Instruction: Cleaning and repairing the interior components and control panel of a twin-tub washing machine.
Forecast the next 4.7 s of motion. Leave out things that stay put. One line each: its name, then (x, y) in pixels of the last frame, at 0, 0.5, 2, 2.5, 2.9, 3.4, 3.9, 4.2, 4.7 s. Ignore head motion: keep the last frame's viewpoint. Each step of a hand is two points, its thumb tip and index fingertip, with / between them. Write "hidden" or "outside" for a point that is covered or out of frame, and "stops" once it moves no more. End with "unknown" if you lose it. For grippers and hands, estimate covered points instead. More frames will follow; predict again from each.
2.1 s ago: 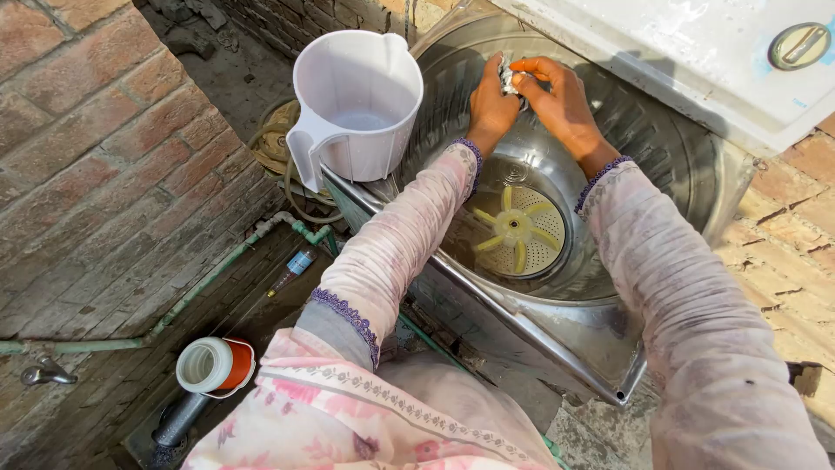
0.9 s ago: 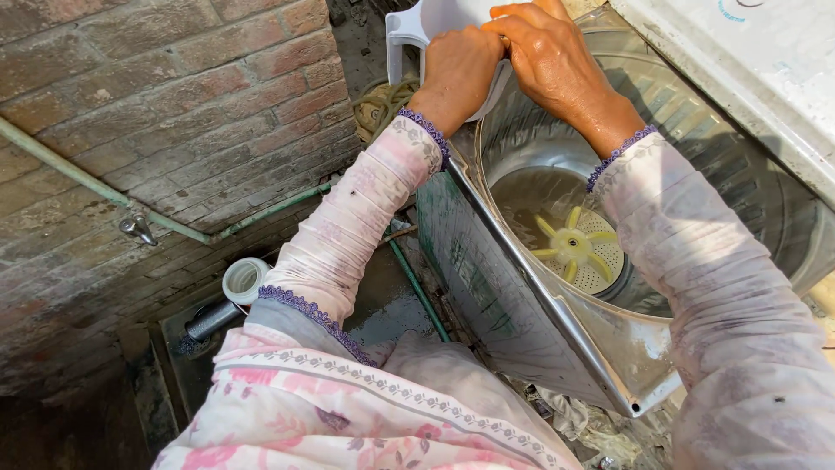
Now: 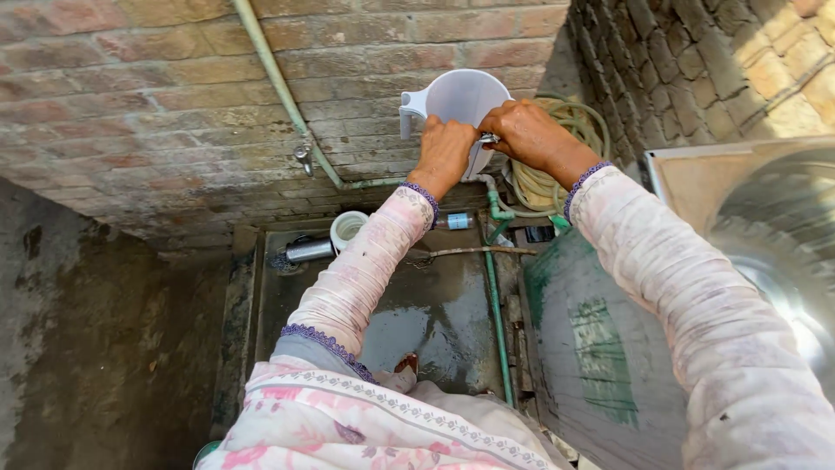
white plastic jug with handle: (463, 111) (358, 132) (327, 141) (322, 160) stops
small grey-white cleaning rag: (487, 138) (376, 154) (348, 152) (426, 124) (624, 108) outside outside outside (729, 238)
left hand: (461, 144)/(473, 145) (364, 158)/(367, 157) (346, 166)/(344, 156) (424, 130)/(423, 115) (608, 107)/(619, 95) outside outside outside (737, 193)/(767, 198)
right hand: (491, 150)/(485, 134) (373, 160)/(372, 148) (352, 156)/(347, 153) (426, 130)/(420, 111) (628, 108)/(642, 85) outside outside outside (758, 255)/(765, 225)

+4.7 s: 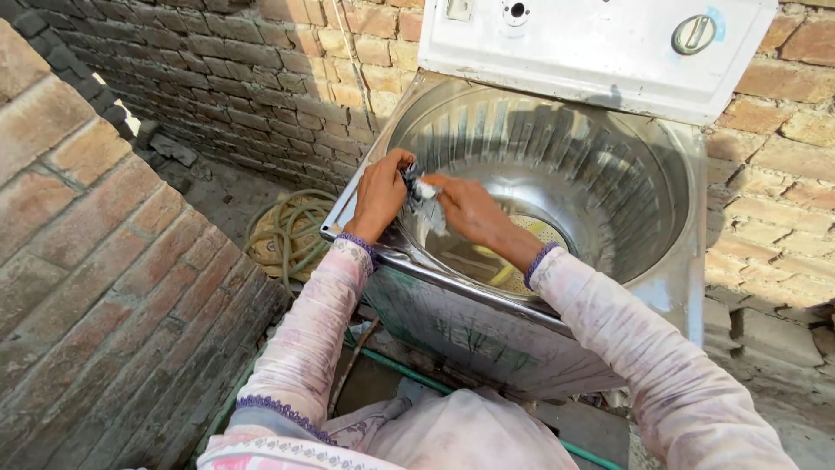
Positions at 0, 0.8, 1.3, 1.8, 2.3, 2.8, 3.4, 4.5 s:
small grey-white cleaning rag: (423, 198) (389, 206) (392, 201) (397, 222) (383, 213) (388, 203) (415, 236) (648, 310)
left hand: (395, 170)/(410, 156) (365, 183)/(376, 166) (367, 203)/(370, 178) (367, 222)/(369, 195) (349, 221)/(354, 192) (367, 211)/(374, 177) (406, 256)/(422, 225) (652, 336)/(663, 303)
right hand: (439, 196)/(421, 178) (368, 254)/(362, 233) (353, 249)/(351, 206) (354, 266)/(357, 221) (360, 250)/(360, 215) (337, 234)/(353, 192) (388, 268)/(391, 247) (623, 341)/(623, 328)

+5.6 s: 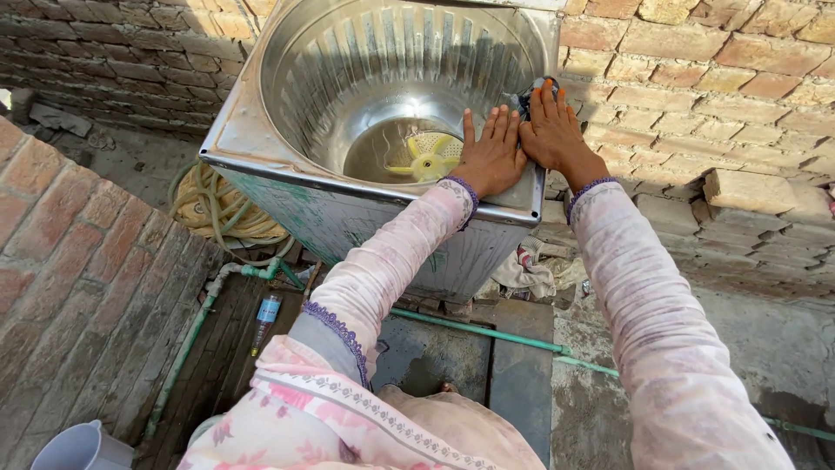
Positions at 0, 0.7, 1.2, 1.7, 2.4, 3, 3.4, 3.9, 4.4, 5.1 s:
small grey-white cleaning rag: (535, 97) (536, 78) (533, 49) (533, 97) (442, 188) (260, 151) (229, 80) (245, 48) hidden hidden
left hand: (522, 152)/(511, 114) (525, 174)/(517, 131) (523, 172)/(518, 130) (525, 176)/(522, 127) (428, 212)/(432, 169) (260, 186)/(249, 148) (246, 116)/(232, 78) (255, 87)/(244, 54) (266, 83)/(263, 52) (302, 54)/(291, 21)
right hand: (523, 122)/(537, 88) (529, 99)/(537, 65) (530, 60)/(540, 24) (531, 124)/(537, 89) (432, 238)/(426, 189) (270, 202)/(253, 160) (242, 126)/(225, 89) (251, 80)/(241, 52) (287, 60)/(255, 39) (306, 27)/outside

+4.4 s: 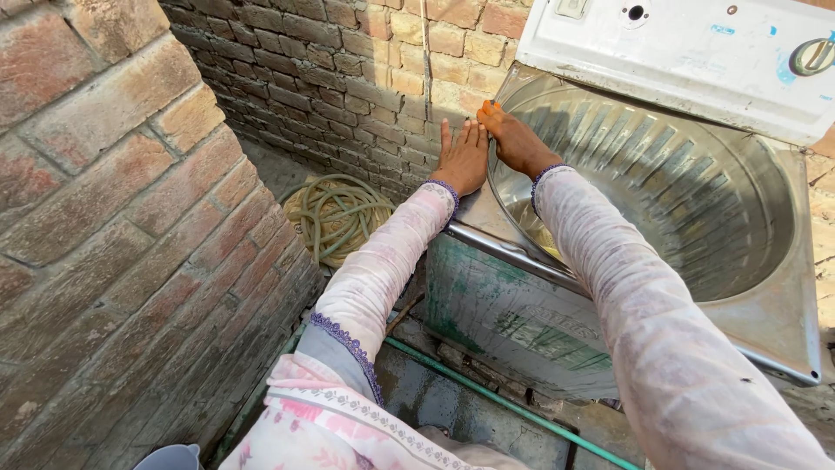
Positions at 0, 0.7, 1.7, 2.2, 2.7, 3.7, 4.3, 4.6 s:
small grey-white cleaning rag: hidden hidden hidden (582, 27) outside (565, 19) (558, 36) (606, 57)
left hand: (478, 154)/(481, 124) (511, 131)/(504, 97) (547, 102)/(544, 64) (548, 98)/(561, 51) (547, 98)/(553, 50) (544, 101)/(551, 50) (541, 100)/(551, 48) (543, 102)/(561, 54)
right hand: (503, 136)/(479, 111) (507, 103)/(509, 73) (555, 70)/(547, 47) (559, 79)/(573, 38) (563, 33)/outside (568, 39)/(557, 24) (563, 51)/(556, 39) (607, 72)/(601, 53)

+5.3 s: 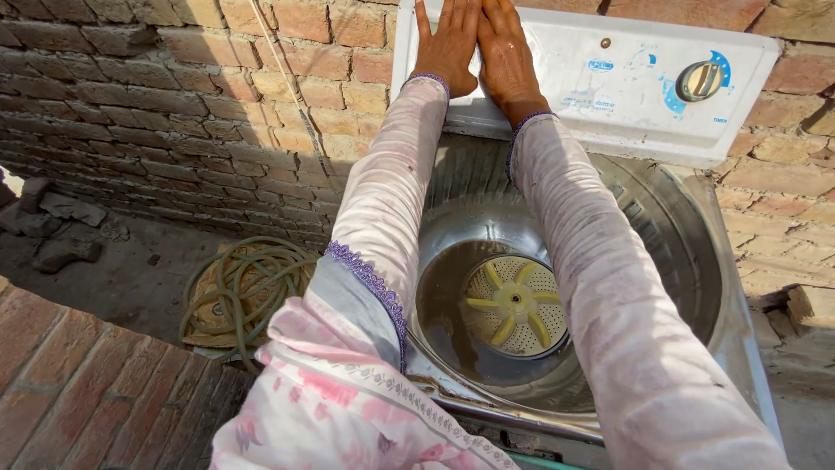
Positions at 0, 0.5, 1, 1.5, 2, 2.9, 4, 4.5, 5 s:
small grey-white cleaning rag: (548, 59) (591, 46) (512, 67) (583, 53) (647, 54) (489, 103) (401, 59) (401, 56) (450, 40)
left hand: (462, 71)/outside (496, 77)/outside (496, 67)/(468, 2) (500, 79)/(469, 3) (503, 79)/(471, 5) (428, 131)/(458, 78) (409, 148)/(398, 101) stops
right hand: (486, 41)/outside (596, 79)/(583, 32) (520, 96)/(501, 60) (596, 72)/(589, 28) (643, 66)/(646, 26) (489, 122)/(470, 107) (414, 54)/(402, 46) (414, 47)/(401, 42) (472, 44)/(456, 32)

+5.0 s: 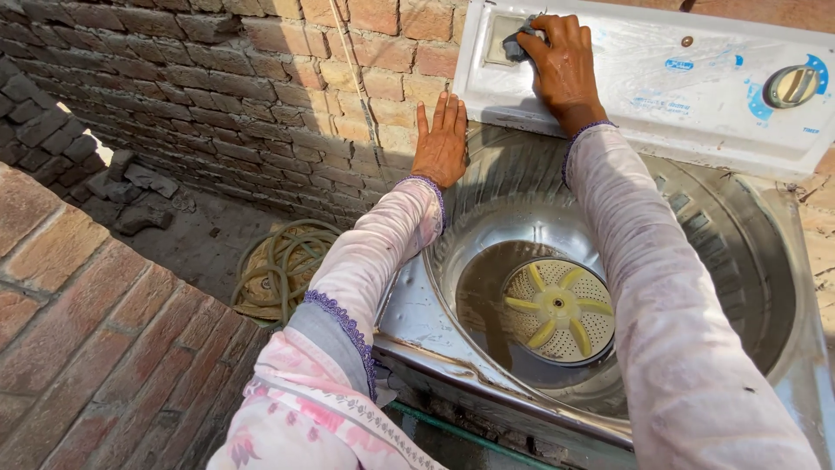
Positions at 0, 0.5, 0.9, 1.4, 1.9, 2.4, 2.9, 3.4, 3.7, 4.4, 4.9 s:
small grey-white cleaning rag: (519, 43) (542, 108) (622, 107) (757, 87) (748, 55) (802, 53) (804, 72) (814, 118) (729, 142) (777, 146) outside
left hand: (460, 150)/(459, 102) (508, 135)/(533, 95) (608, 147)/(629, 110) (744, 83)/(756, 62) (727, 84)/(753, 58) (755, 75)/(801, 55) (746, 98)/(804, 50) (716, 117)/(768, 57) (684, 141)/(729, 95) (673, 178)/(721, 147) (679, 183)/(724, 151)
right hand: (541, 48)/(526, 35) (550, 117)/(540, 116) (641, 129)/(620, 121) (770, 122)/(755, 84) outside outside (818, 74)/(826, 63) (811, 130)/(818, 123) (730, 143)/(739, 126) (779, 160)/(791, 148) outside

